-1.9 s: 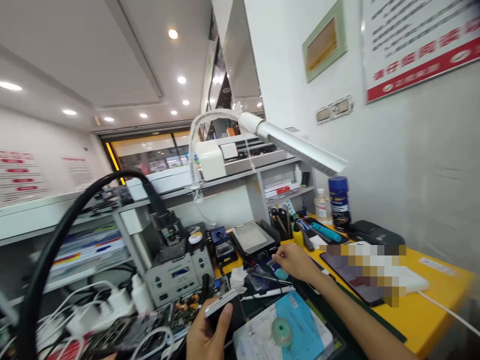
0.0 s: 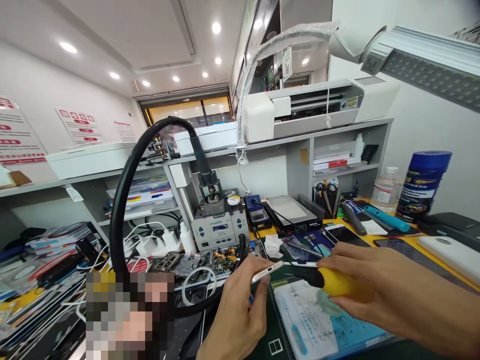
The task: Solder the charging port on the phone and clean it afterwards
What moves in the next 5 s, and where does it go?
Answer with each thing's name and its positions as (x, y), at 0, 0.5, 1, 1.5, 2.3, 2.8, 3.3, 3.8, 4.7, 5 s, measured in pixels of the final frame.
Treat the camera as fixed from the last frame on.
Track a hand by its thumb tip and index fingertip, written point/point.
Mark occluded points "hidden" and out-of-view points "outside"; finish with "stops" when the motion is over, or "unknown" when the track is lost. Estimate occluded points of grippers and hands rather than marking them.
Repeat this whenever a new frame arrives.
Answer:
small yellow squeeze bottle: (342, 242) (330, 273) (330, 268) (329, 266) (355, 226) (366, 209) (346, 213) stops
left hand: (266, 277)/(275, 269) (268, 278)/(275, 273) (269, 278)/(276, 276) (270, 281)/(276, 282) (271, 277)/(277, 276) (273, 266)/(268, 264) (268, 262)/(260, 256) (273, 265)/(271, 261) (265, 258)/(262, 254) (264, 259)/(264, 257)

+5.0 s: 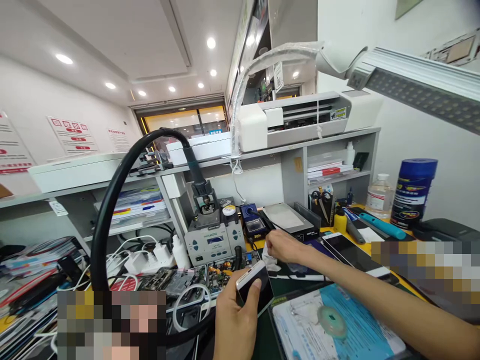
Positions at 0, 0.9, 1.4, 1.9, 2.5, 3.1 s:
white and gold smartphone: (254, 286) (254, 292) (254, 292) (260, 295) (265, 297) (265, 301)
white cleaning wipe: (269, 255) (264, 269) (263, 282) (271, 283) (277, 285) (279, 288)
left hand: (261, 275)/(261, 272) (267, 283)/(273, 284) (265, 288)/(273, 282) (267, 294)/(274, 286) (270, 298)/(277, 285) (271, 301)/(278, 290)
right hand: (261, 241)/(262, 239) (265, 280)/(258, 286) (277, 287)/(262, 284) (289, 293)/(270, 289) (293, 288)/(277, 289) (300, 304)/(276, 297)

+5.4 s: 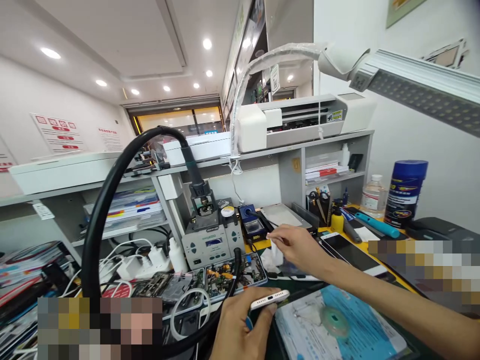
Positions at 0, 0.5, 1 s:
right hand: (268, 242)/(267, 238) (349, 217)/(353, 218) (336, 218)/(340, 215)

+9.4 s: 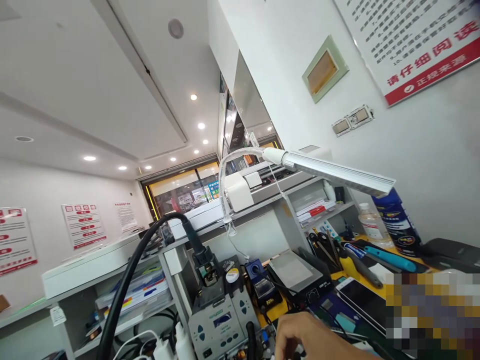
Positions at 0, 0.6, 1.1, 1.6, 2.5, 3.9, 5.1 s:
white cleaning wipe: hidden outside outside outside outside outside (292, 335)
right hand: outside outside outside outside (287, 349)/outside outside (288, 309)/(287, 314)

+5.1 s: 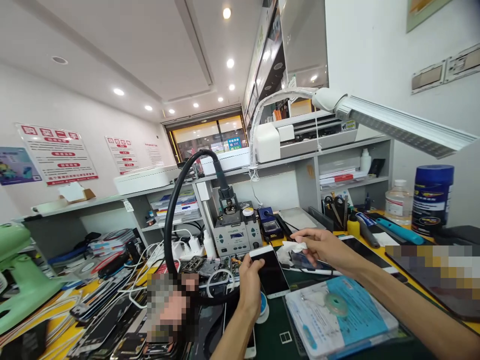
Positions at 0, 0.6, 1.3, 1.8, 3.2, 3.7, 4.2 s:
white and gold smartphone: (269, 271) (260, 263) (236, 258) (232, 258) (275, 268) (278, 274) (280, 280)
white cleaning wipe: (292, 251) (290, 251) (284, 279) hidden hidden hidden hidden
small SIM card tray: (286, 337) (286, 337) (286, 337) (272, 315) (292, 253) (289, 274) hidden
left hand: (262, 252)/(263, 251) (256, 228)/(263, 232) (232, 236)/(236, 242) (228, 236)/(232, 243) (271, 244)/(278, 265) unknown
right hand: (294, 236)/(291, 240) (300, 246)/(296, 248) (286, 280)/(288, 288) (291, 341)/(291, 343) (293, 247)/(288, 253) (288, 267)/(287, 273) unknown

